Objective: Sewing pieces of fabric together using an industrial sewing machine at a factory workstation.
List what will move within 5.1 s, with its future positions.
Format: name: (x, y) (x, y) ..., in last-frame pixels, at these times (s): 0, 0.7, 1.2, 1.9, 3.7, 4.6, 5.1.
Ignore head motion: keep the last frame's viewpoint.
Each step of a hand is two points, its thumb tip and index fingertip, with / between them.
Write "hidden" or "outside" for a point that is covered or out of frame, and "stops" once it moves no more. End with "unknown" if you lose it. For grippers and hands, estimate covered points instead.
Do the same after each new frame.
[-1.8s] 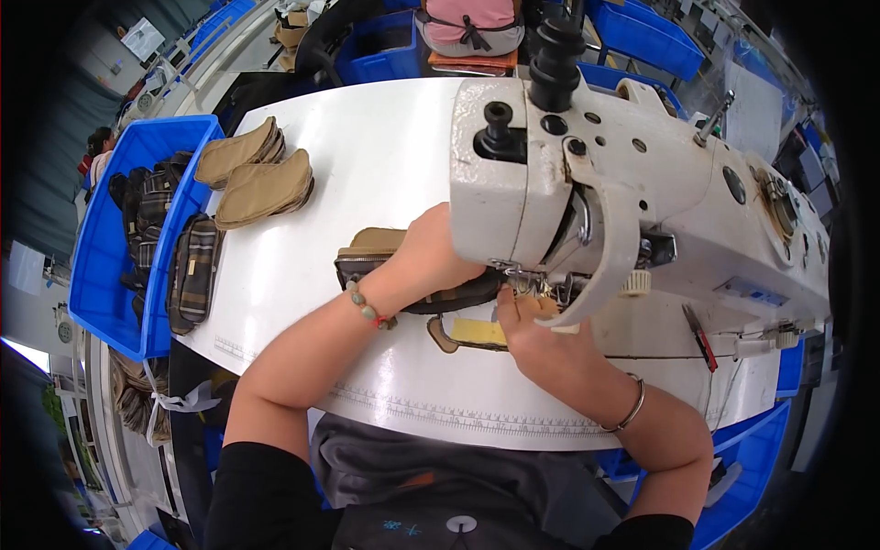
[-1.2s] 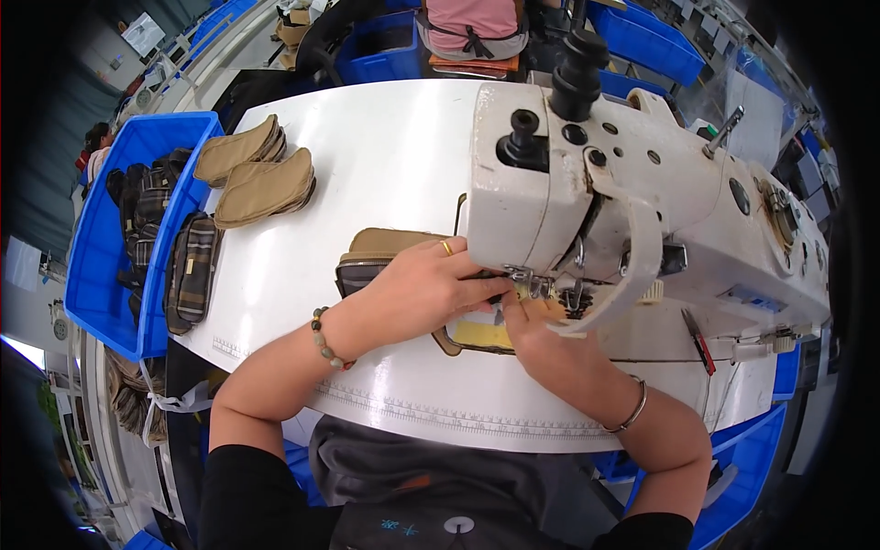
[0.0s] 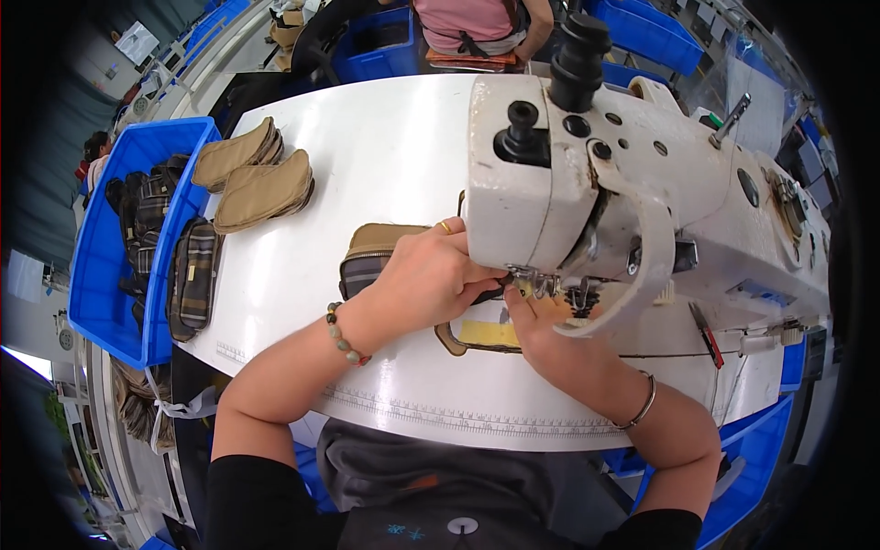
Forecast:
dark plaid fabric pouch with tan lining: (406, 269) (426, 297) (432, 330) (435, 337) (466, 345) (467, 319) (466, 314)
left hand: (491, 286)/(501, 272) (489, 281)/(500, 265) (490, 271)/(498, 248) (490, 278)/(495, 245) (468, 333)/(499, 303) (441, 377)/(482, 343) (439, 380)/(488, 343)
right hand: (532, 318)/(516, 290) (523, 330)/(514, 300) (510, 340)/(495, 310) (490, 364)/(481, 330) (504, 373)/(503, 350) (498, 382)/(504, 363) (491, 399)/(498, 386)

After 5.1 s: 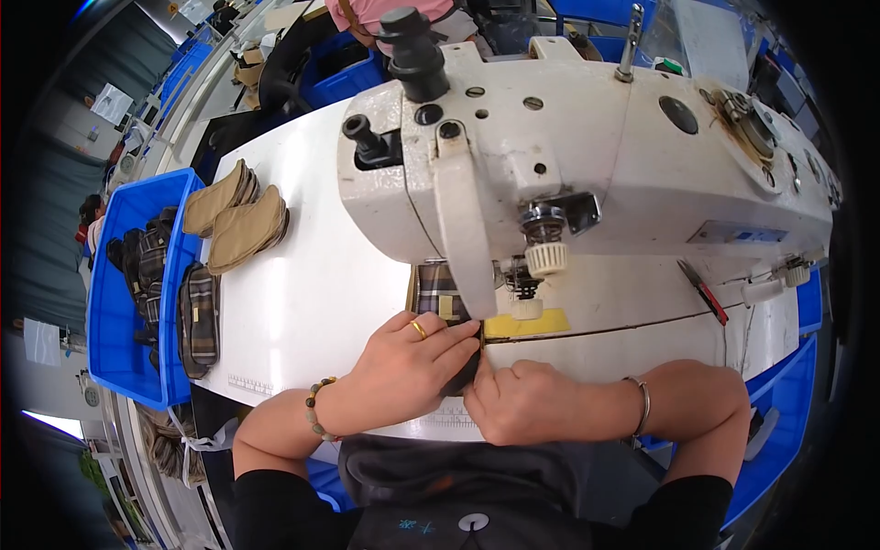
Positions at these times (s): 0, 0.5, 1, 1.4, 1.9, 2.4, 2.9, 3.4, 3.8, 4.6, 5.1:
dark plaid fabric pouch with tan lining: (445, 313) (446, 289) (452, 282) (456, 285) (452, 283) (457, 290) (455, 284) (457, 282) (460, 281) (459, 270) (457, 274)
left hand: (431, 381)/(470, 338) (444, 346)/(473, 315) (435, 316)/(458, 293) (439, 307)/(453, 290) (451, 325)/(419, 271) (467, 339)/(453, 273) (457, 330)/(448, 297) (466, 331)/(471, 303) (459, 332)/(467, 318) (460, 292)/(469, 277) (469, 282)/(474, 276)
right hand: (485, 393)/(489, 379) (486, 366)/(494, 355) (485, 327)/(500, 317) (500, 314)/(497, 305) (501, 313)/(492, 304) (498, 316)/(501, 308) (501, 317)/(497, 311) (495, 322)/(506, 325) (487, 352)/(493, 332) (510, 323)/(488, 292) (503, 300)/(485, 285)

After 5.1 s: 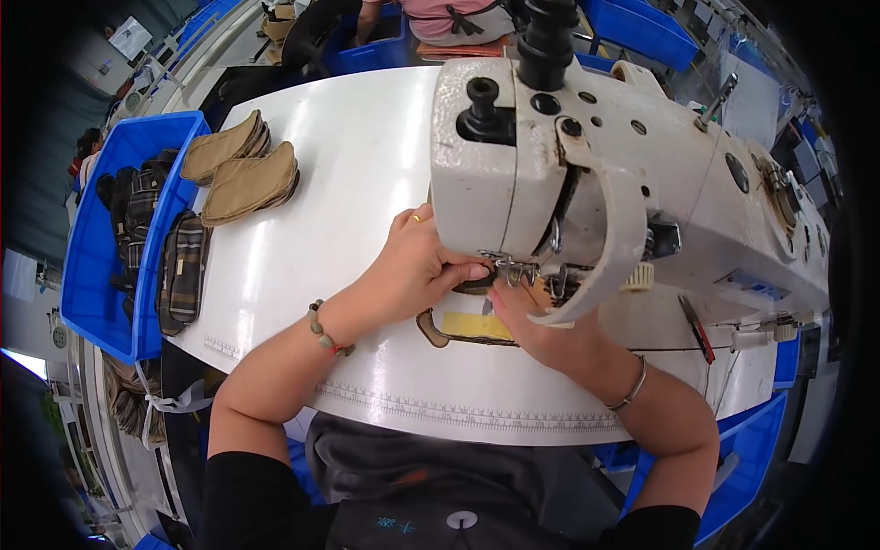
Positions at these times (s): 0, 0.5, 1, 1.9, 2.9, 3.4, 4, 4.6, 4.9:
dark plaid fabric pouch with tan lining: (467, 268) (468, 268) (466, 273) (472, 281) (462, 275) (421, 228) (395, 241) (391, 249) (396, 259)
left hand: (478, 279)/(484, 273) (486, 273)/(491, 266) (479, 293)/(483, 278) (471, 300)/(476, 280) (473, 272)/(480, 243) (473, 267)/(478, 240) (478, 264)/(482, 234) (476, 270)/(480, 244) (471, 263)/(480, 240)
right hand: (509, 302)/(496, 285) (508, 298)/(495, 283) (510, 313)/(502, 303) (503, 310)/(518, 311) (505, 316)/(492, 295) (510, 314)/(494, 296) (490, 337)/(475, 316) (491, 343)/(479, 322) (498, 340)/(487, 311)

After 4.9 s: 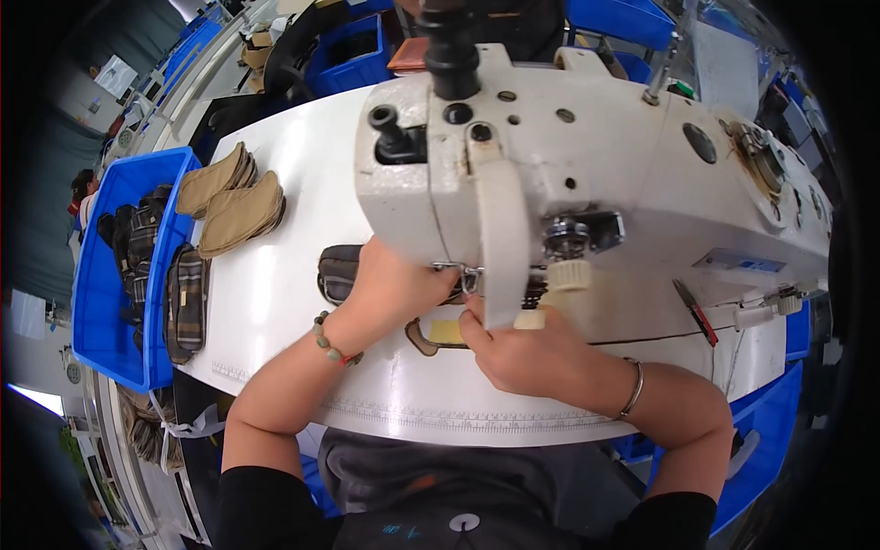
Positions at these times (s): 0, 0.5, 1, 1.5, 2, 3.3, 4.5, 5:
dark plaid fabric pouch with tan lining: (378, 275) (380, 273) (382, 274) (396, 281) (428, 283) (395, 312) (386, 306) (381, 299)
left hand: (451, 270)/(458, 247) (442, 299)/(438, 269) (427, 284)/(432, 266) (422, 270)/(428, 260) (418, 265)/(431, 256) (434, 310)/(455, 294) (446, 319)/(461, 285) (446, 316)/(462, 281)
right hand: (488, 343)/(473, 316) (482, 331)/(481, 323) (475, 316)/(459, 300) (471, 327)/(443, 309) (476, 326)/(464, 321) (480, 334)/(476, 323) (483, 342)/(475, 325) (478, 353)/(478, 341)

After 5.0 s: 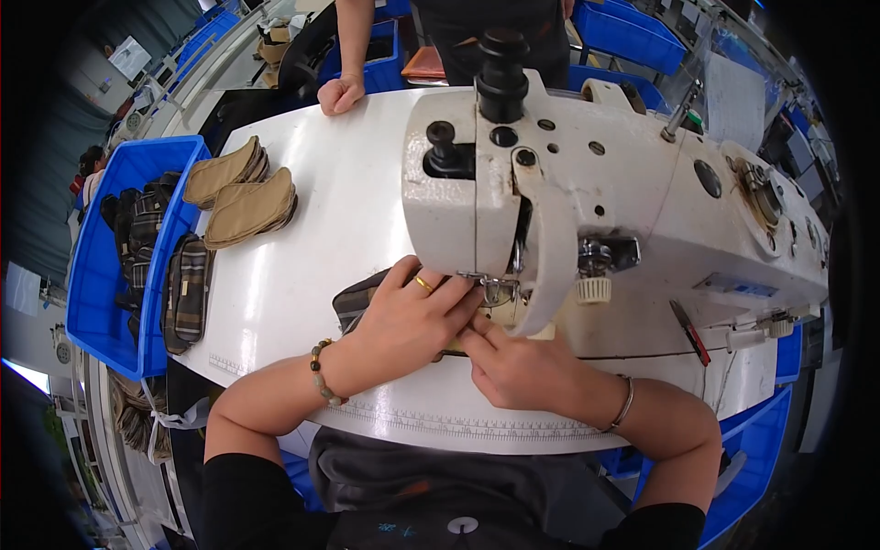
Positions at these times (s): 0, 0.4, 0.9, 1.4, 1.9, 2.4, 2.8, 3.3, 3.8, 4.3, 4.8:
dark plaid fabric pouch with tan lining: (392, 302) (390, 298) (389, 296) (391, 296) (393, 299) (406, 306) (432, 320) (425, 331) (422, 342) (428, 351) (436, 355)
left hand: (455, 323)/(473, 290) (460, 318)/(476, 285) (461, 323)/(476, 290) (458, 323)/(476, 293) (436, 344)/(470, 300) (447, 324)/(469, 294) (441, 323)/(469, 292) (445, 327)/(470, 295) (449, 331)/(469, 293) (441, 338)/(467, 297) (447, 334)/(475, 310)
right hand: (483, 361)/(484, 349) (485, 361)/(482, 346) (486, 358)/(482, 344) (489, 354)/(485, 341) (487, 348)/(477, 327) (496, 344)/(487, 323) (496, 340)/(482, 320) (490, 343)/(480, 327) (489, 337)/(480, 319) (489, 347)/(487, 337) (480, 363)/(481, 340)

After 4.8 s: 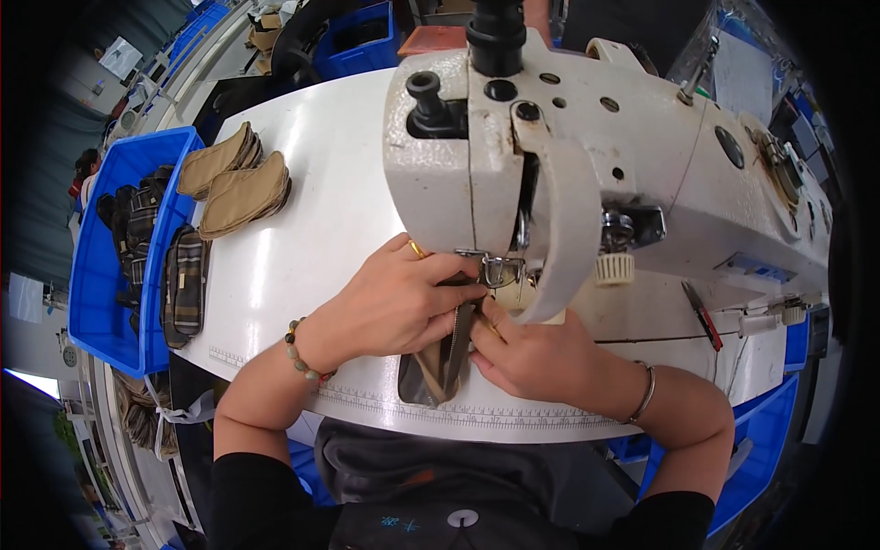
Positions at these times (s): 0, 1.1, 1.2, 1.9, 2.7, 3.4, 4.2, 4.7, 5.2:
dark plaid fabric pouch with tan lining: (439, 340) (448, 333) (448, 333) (462, 311) (446, 297) (426, 286) (458, 287) (436, 293) (442, 288)
left hand: (450, 318)/(478, 292) (452, 337)/(474, 311) (451, 335)/(477, 310) (467, 301)/(481, 282) (445, 337)/(411, 336) (436, 328)/(462, 318) (449, 334)/(468, 324) (443, 344)/(464, 327) (454, 349)/(482, 336)
right hand: (485, 348)/(486, 324) (488, 371)/(497, 358) (486, 370)/(496, 357) (504, 339)/(501, 317) (464, 339)/(477, 331) (472, 350)/(477, 344) (499, 349)/(501, 347) (488, 373)/(484, 356) (494, 384)/(489, 366)

